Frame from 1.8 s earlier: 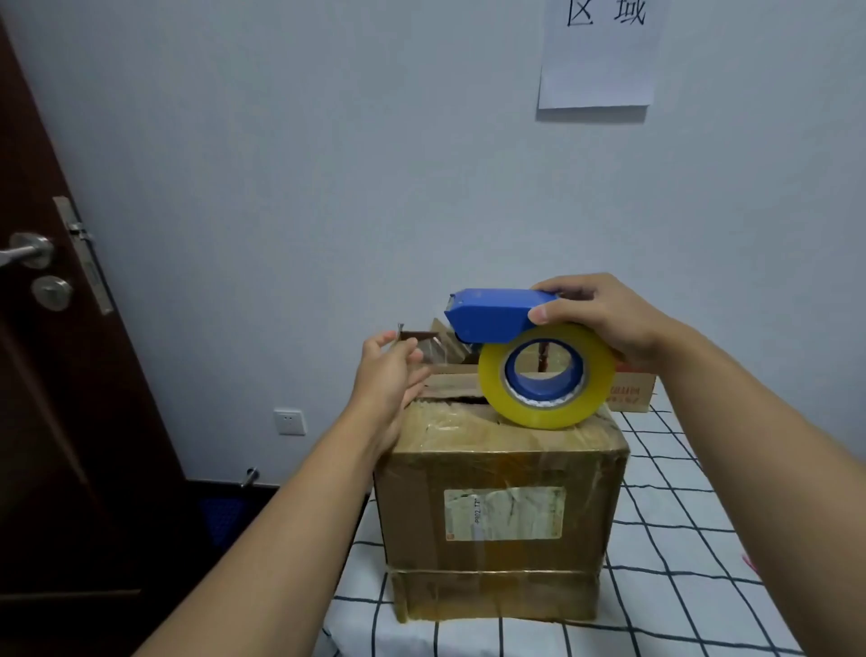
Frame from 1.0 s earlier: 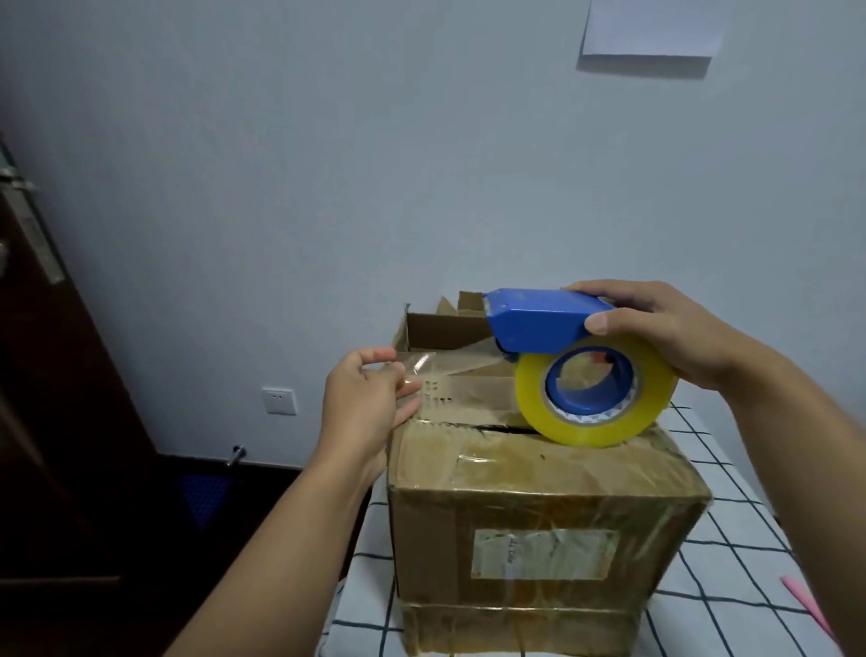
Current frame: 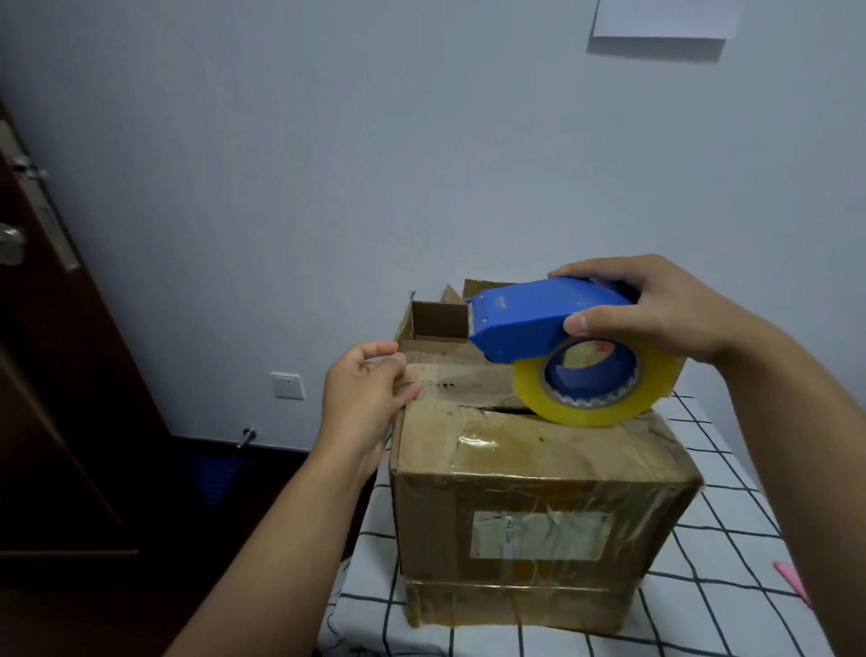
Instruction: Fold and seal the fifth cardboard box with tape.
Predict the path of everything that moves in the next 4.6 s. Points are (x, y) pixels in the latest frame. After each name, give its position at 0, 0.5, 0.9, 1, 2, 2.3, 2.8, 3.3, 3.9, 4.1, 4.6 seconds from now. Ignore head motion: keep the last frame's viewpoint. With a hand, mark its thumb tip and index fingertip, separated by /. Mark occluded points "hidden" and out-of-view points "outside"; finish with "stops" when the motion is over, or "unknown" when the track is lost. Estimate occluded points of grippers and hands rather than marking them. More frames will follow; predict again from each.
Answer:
blue tape dispenser with yellow tape roll: (579, 348) (579, 357) (573, 362) (573, 365) (566, 361) (564, 363) (587, 359) (646, 368) (642, 368) (663, 369) (707, 372)
left hand: (397, 357)/(395, 347) (377, 381)/(375, 370) (385, 402)/(374, 386) (385, 405)/(376, 390) (478, 453)/(415, 364) (494, 470)/(428, 365) (489, 481)/(434, 363) (490, 478)/(460, 385) (548, 500)/(492, 379) (550, 500)/(498, 376) (562, 498)/(538, 392)
right hand: (577, 317)/(546, 284) (572, 325)/(541, 288) (556, 331)/(532, 302) (554, 334)/(529, 303) (554, 332)/(524, 293) (550, 331)/(521, 295) (565, 332)/(531, 299) (611, 339)/(571, 313) (610, 341)/(570, 312) (635, 338)/(590, 312) (672, 337)/(626, 310)

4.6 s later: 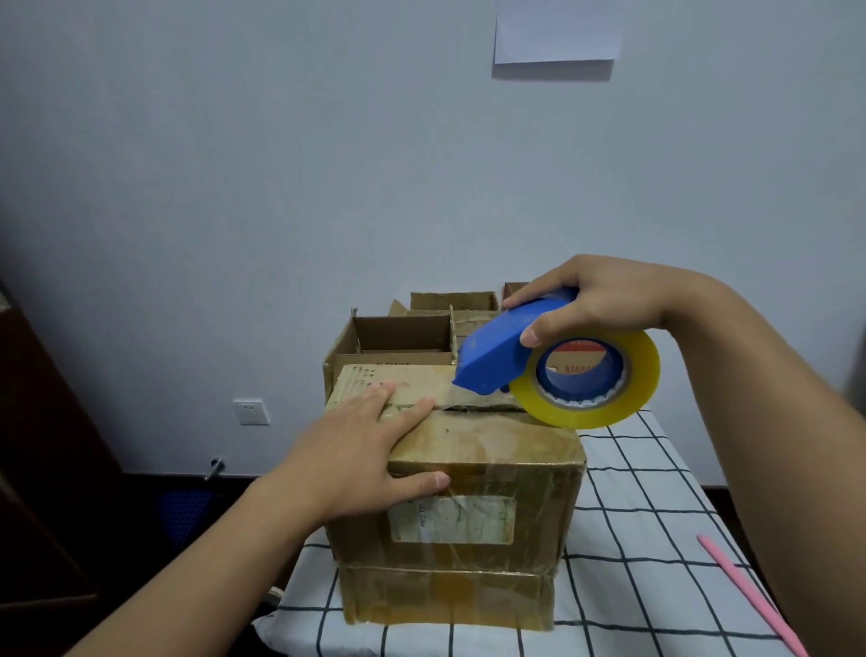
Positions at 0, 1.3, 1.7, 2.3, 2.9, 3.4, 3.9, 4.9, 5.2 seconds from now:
blue tape dispenser with yellow tape roll: (562, 356) (635, 381) (631, 397) (639, 410) (670, 449) (671, 464) (684, 492) (702, 500) (646, 478)
left hand: (444, 484)/(437, 390) (493, 484)/(474, 391) (566, 480)/(528, 388) (594, 483)/(564, 384) (605, 485)/(604, 390) (610, 495)/(593, 397) (616, 498)/(609, 402) (605, 508)/(600, 408) (606, 506)/(598, 430)
right hand: (523, 328)/(497, 307) (605, 357)/(575, 331) (620, 376)/(590, 337) (651, 389)/(618, 345) (684, 433)/(650, 385) (696, 459)/(667, 403) (701, 491)/(665, 431) (653, 479)/(634, 451) (623, 454)/(635, 421)

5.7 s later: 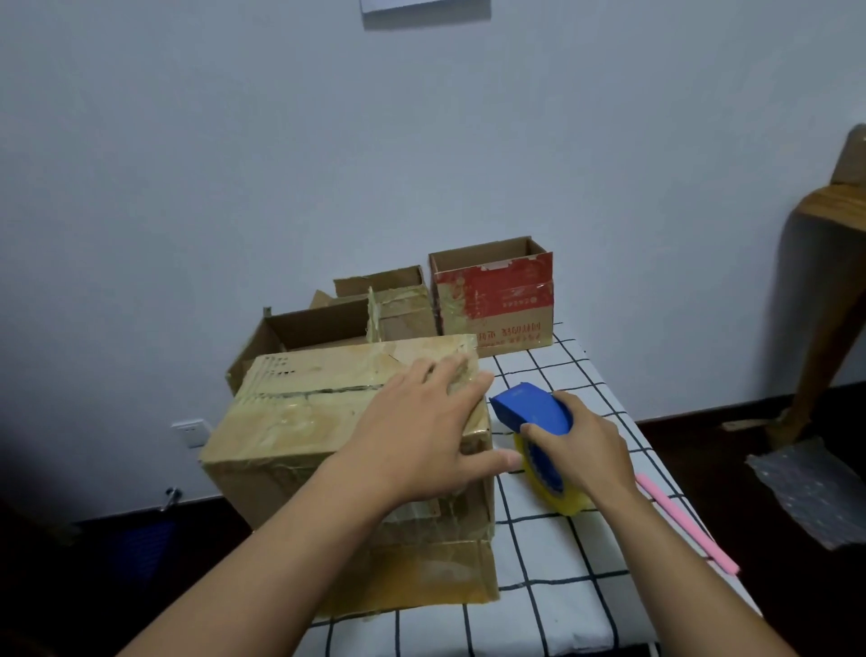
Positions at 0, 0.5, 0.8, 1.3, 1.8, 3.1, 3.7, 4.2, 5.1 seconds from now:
blue tape dispenser with yellow tape roll: (543, 444) (545, 445) (540, 444) (541, 450) (543, 476) (544, 477) (542, 480) (479, 417) outside
brown cardboard box with white labels: (363, 469) (354, 469) (342, 475) (345, 477) (350, 518) (329, 517) (326, 535) stops
left hand: (521, 453)/(492, 358) (487, 448)/(480, 383) (491, 455)/(479, 400) (503, 435)/(473, 371) (416, 483)/(411, 396) (350, 553)/(331, 439) (338, 553)/(335, 456) (290, 472)/(288, 407) (141, 525)/(206, 503)
right hand: (527, 423)/(554, 394) (527, 422)/(555, 395) (523, 418)/(552, 393) (521, 431)/(554, 404) (530, 459)/(561, 429) (528, 464)/(566, 434) (522, 464)/(561, 429) (466, 392)/(492, 277) outside/(264, 456)

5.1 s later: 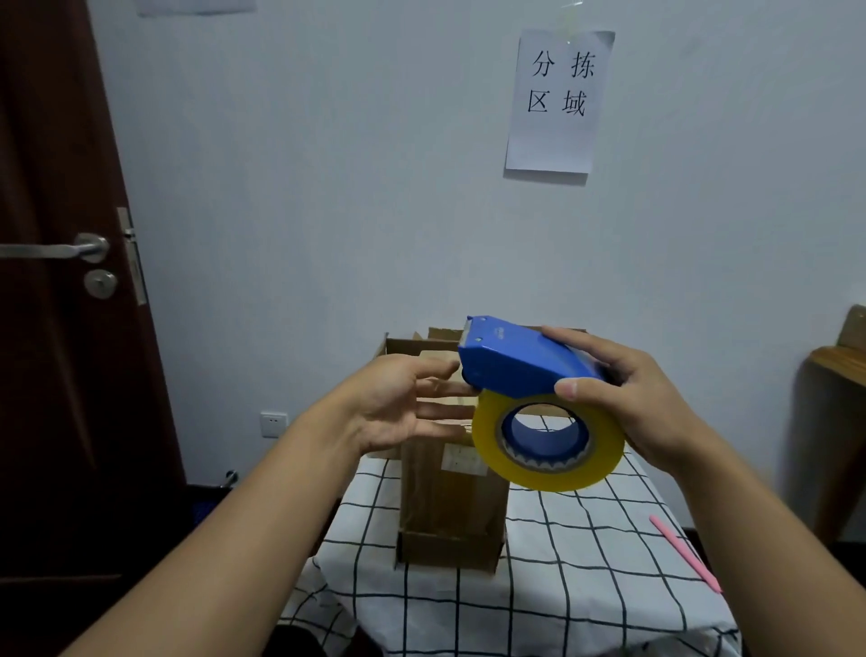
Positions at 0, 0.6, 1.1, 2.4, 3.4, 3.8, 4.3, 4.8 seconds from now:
blue tape dispenser with yellow tape roll: (540, 404) (524, 412) (571, 419) (560, 424) (589, 438) (619, 461) (607, 513) (553, 490)
left hand: (452, 368)/(469, 371) (454, 362)/(466, 369) (396, 374)/(395, 381) (399, 405)/(384, 396) (464, 447)/(460, 401) (491, 454)/(493, 406) (499, 455)/(519, 405) (493, 453)/(529, 423)
right hand: (559, 389)/(538, 333) (497, 409)/(501, 336) (533, 404)/(515, 348) (520, 418)/(494, 378) (555, 424)/(528, 382) (585, 457)/(558, 408) (570, 507)/(543, 469) (538, 466)/(560, 438)

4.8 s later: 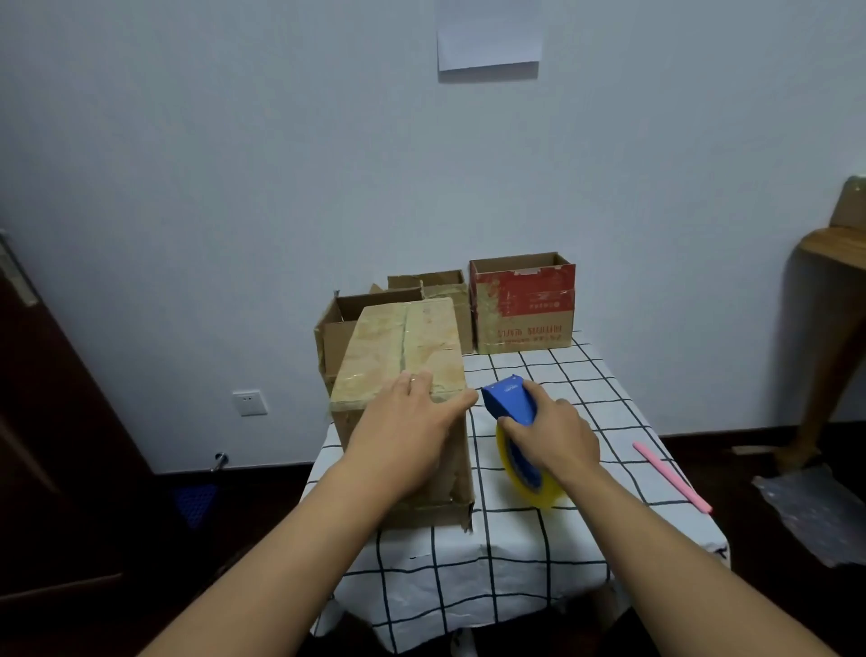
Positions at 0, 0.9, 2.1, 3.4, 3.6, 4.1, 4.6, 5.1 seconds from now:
left hand: (442, 417)/(477, 378) (395, 383)/(388, 348) (320, 388)/(341, 392) (390, 394)/(345, 389) (423, 390)/(413, 372) (441, 395)/(429, 381) (468, 411)/(475, 400) (469, 401)/(481, 389)

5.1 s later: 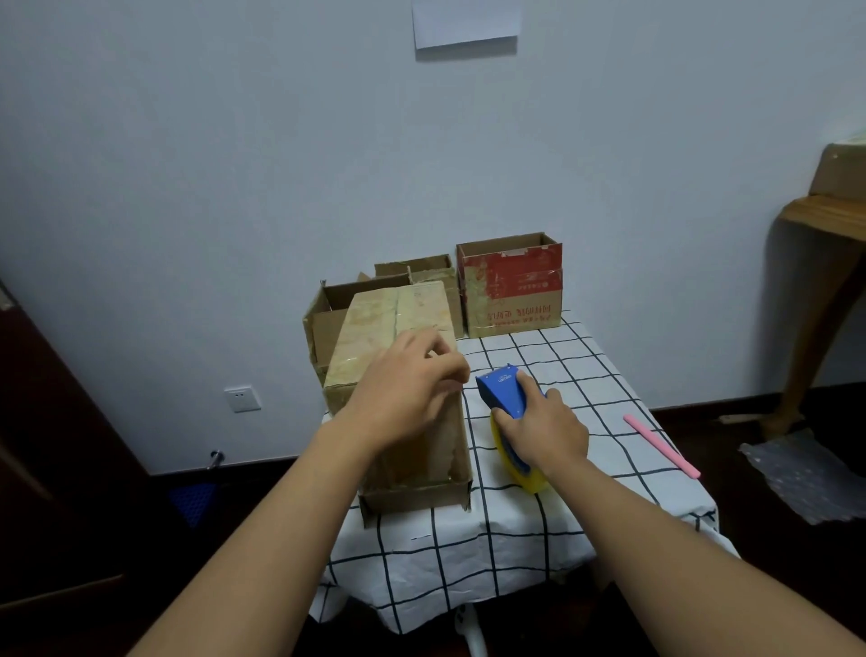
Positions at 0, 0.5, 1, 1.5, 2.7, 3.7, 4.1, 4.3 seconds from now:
blue tape dispenser with yellow tape roll: (513, 425) (513, 427) (520, 423) (595, 371) (596, 390) (620, 398) (544, 432) (513, 428)
brown cardboard box with white labels: (402, 396) (402, 396) (396, 398) (450, 329) (434, 365) (463, 370) stops
left hand: (461, 380)/(472, 369) (460, 377)/(451, 343) (467, 362)/(429, 340) (380, 333)/(410, 295) (492, 352)/(483, 295) (469, 366)/(467, 314) (443, 326)/(464, 370) (428, 369)/(451, 419)
right hand: (498, 406)/(523, 372) (498, 406)/(523, 372) (502, 397)/(529, 366) (586, 339)/(624, 318) (579, 356)/(610, 331) (589, 376)/(605, 317) (536, 445)/(526, 347) (508, 432)/(496, 340)

